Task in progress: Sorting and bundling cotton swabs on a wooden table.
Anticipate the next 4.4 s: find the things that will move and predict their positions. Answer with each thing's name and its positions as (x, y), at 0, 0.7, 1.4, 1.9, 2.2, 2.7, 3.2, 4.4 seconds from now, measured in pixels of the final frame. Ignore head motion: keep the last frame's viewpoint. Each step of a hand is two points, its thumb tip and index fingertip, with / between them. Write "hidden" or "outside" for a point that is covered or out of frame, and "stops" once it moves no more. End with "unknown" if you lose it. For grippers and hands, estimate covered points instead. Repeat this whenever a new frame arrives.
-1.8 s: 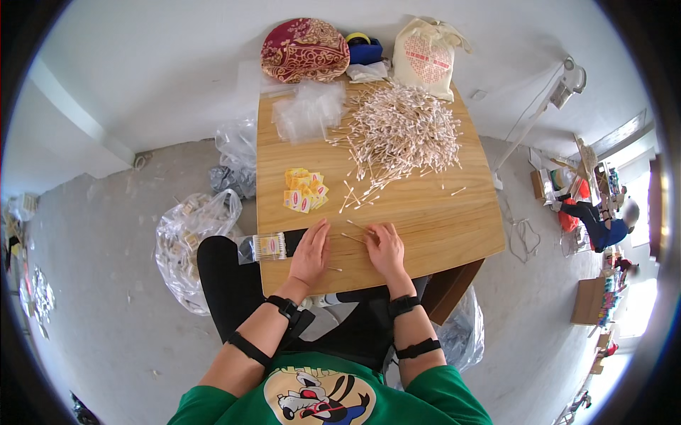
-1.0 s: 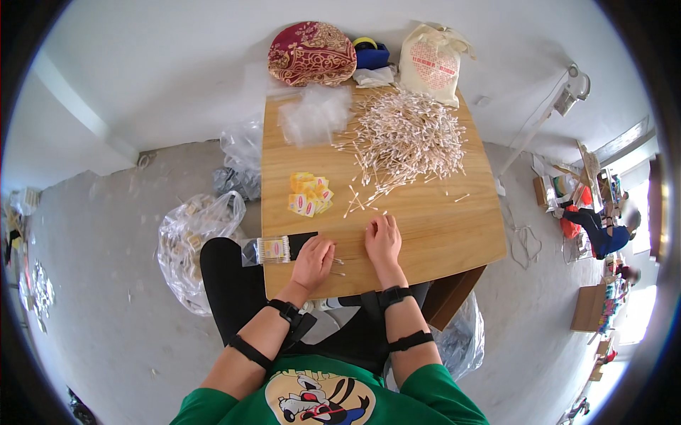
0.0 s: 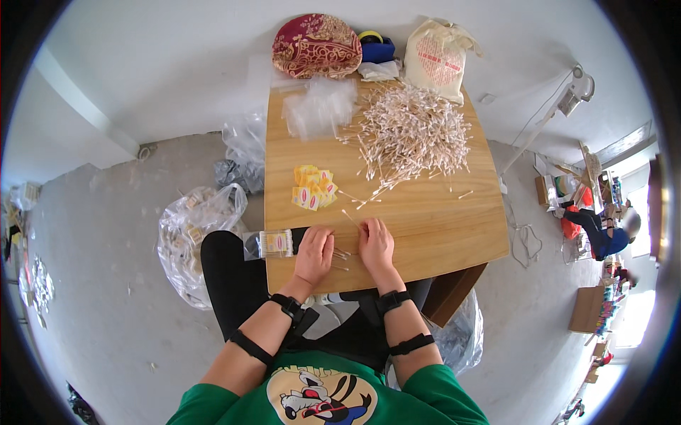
single cotton swab: (351, 219) (456, 282) hidden hidden hidden hidden hidden hidden
left hand: (333, 238)/(331, 236) (338, 254)/(336, 223) (341, 257)/(336, 229) (335, 255)/(336, 230) stops
right hand: (362, 228)/(364, 225) (453, 292)/(457, 292) (366, 224)/(370, 210) (364, 252)/(373, 223) (437, 223)/(451, 210) (468, 286)/(460, 288) (376, 245)/(378, 240) (363, 213)/(365, 213)

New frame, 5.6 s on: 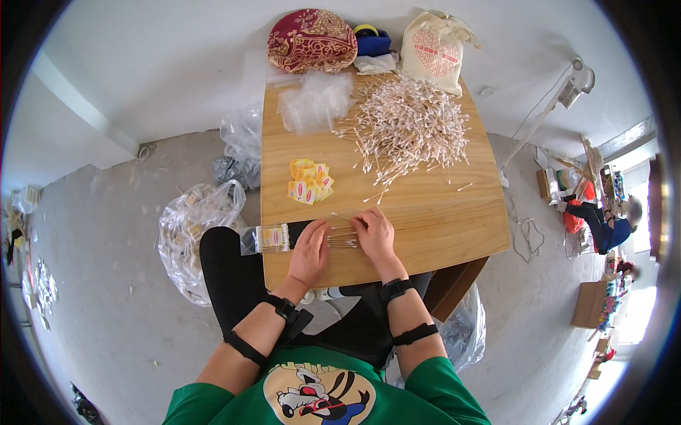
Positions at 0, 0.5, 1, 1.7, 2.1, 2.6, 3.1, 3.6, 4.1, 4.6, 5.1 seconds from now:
right hand: (353, 222)/(356, 220) (371, 219)/(372, 213) (367, 214)/(368, 209) (367, 219)/(366, 215) (370, 203)/(370, 197) (383, 207)/(385, 204) (361, 226)/(362, 220) (386, 207)/(388, 206) (362, 218)/(363, 213) (374, 206)/(377, 206) (373, 198)/(373, 196)

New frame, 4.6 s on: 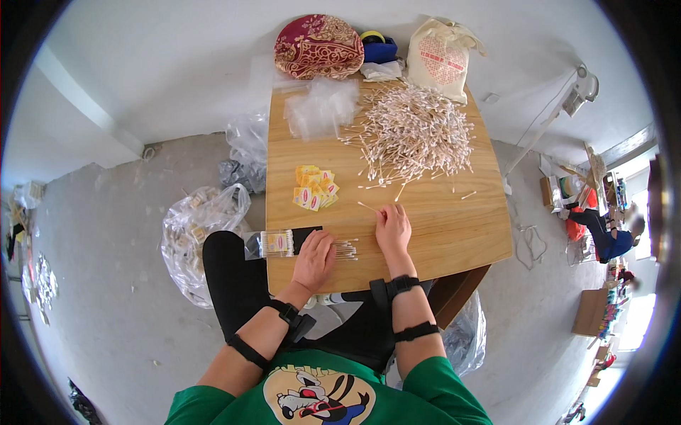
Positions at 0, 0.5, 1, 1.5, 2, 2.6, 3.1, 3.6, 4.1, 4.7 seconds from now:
small bunch of cotton swabs: (345, 249) (346, 249) (341, 248) (341, 248) (346, 246) (341, 248) (341, 245) (342, 246) (338, 248) (331, 248)
left hand: (333, 249)/(333, 237) (337, 250)/(337, 236) (328, 248)/(329, 231) (327, 247)/(328, 229) (339, 248)/(339, 233) (328, 242)/(330, 228) (322, 232)/(326, 218) (329, 237)/(325, 236) (327, 230)/(323, 229) (324, 231)/(320, 231)
right hand: (378, 213)/(381, 213) (377, 205)/(378, 203) (379, 194)/(380, 191) (371, 219)/(374, 218) (359, 232)/(360, 229) (366, 226)/(366, 220) (366, 224)/(355, 217) (369, 226)/(363, 223) (366, 226)/(360, 224) (344, 240)/(343, 237)

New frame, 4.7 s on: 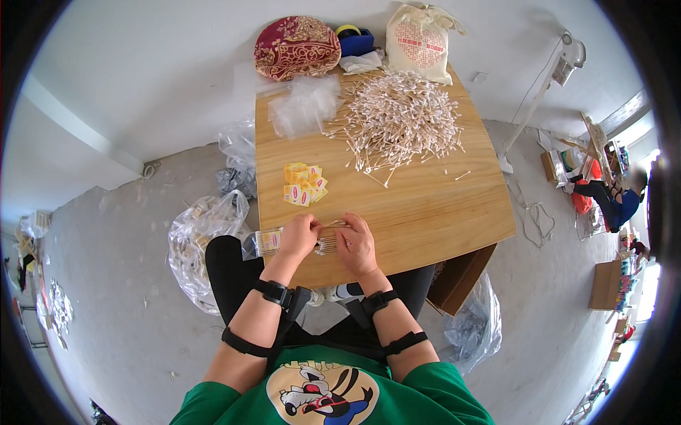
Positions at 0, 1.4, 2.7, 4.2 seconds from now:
small bunch of cotton swabs: (328, 242) (339, 241) (340, 238) (342, 236)
left hand: (320, 226)/(316, 227) (321, 226)/(327, 213) (343, 249)/(332, 222) (343, 248)/(338, 223)
right hand: (339, 233)/(338, 230) (354, 222)/(349, 213) (383, 192)/(386, 188) (368, 243)/(360, 241)

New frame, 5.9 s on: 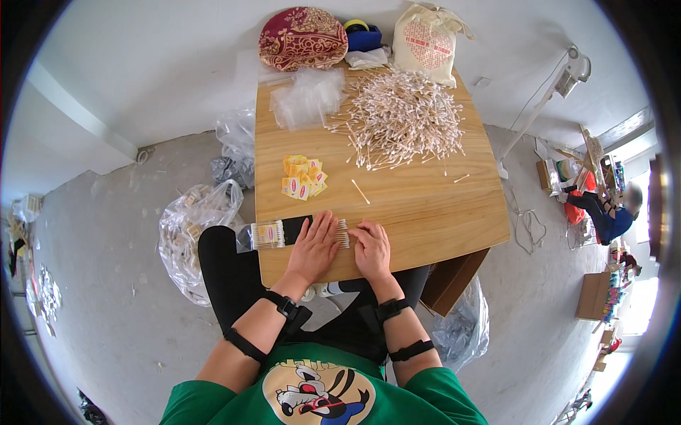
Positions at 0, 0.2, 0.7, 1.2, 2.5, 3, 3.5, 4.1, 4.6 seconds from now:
small bunch of cotton swabs: (339, 234) (339, 234) (339, 233) (338, 234) (328, 235) (305, 232) (288, 233) stops
right hand: (359, 241)/(352, 231) (357, 241)/(350, 228) (361, 234)/(359, 227) (357, 235)/(358, 233) (338, 246)/(340, 220) (315, 245)/(316, 217) (295, 245)/(295, 217) (291, 239)/(295, 213) (295, 220)/(296, 203)

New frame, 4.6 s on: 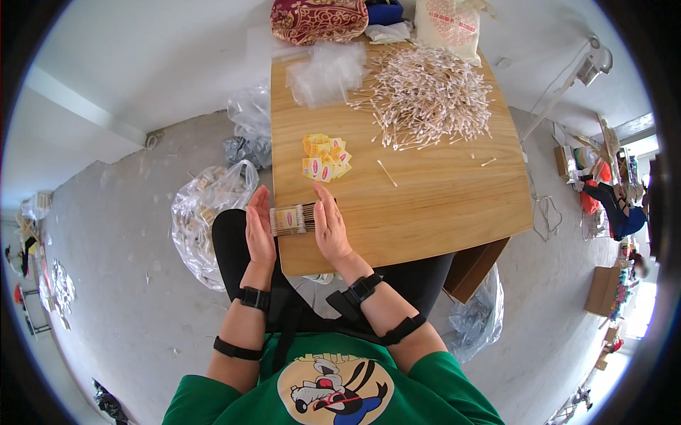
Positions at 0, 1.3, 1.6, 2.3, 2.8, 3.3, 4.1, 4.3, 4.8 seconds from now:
clear plastic packet of cotton swabs with yellow label: (286, 220) (290, 220) (293, 220) (296, 220) (297, 217) (285, 221) (282, 217) (270, 218) (265, 241)
left hand: (246, 206)/(261, 188) (253, 206)/(272, 189) (255, 206)/(274, 189) (271, 214)/(270, 190) (283, 218)/(282, 193) (277, 223)/(276, 198) (274, 214)/(273, 194) (262, 218)/(261, 197) (261, 248)/(258, 223)
right hand: (317, 204)/(317, 185) (328, 200)/(319, 189) (332, 197)/(321, 187) (325, 204)/(318, 188) (300, 239)/(311, 200) (287, 242)/(291, 206) (280, 238)/(290, 203) (273, 241)/(277, 206) (272, 269)/(273, 228)

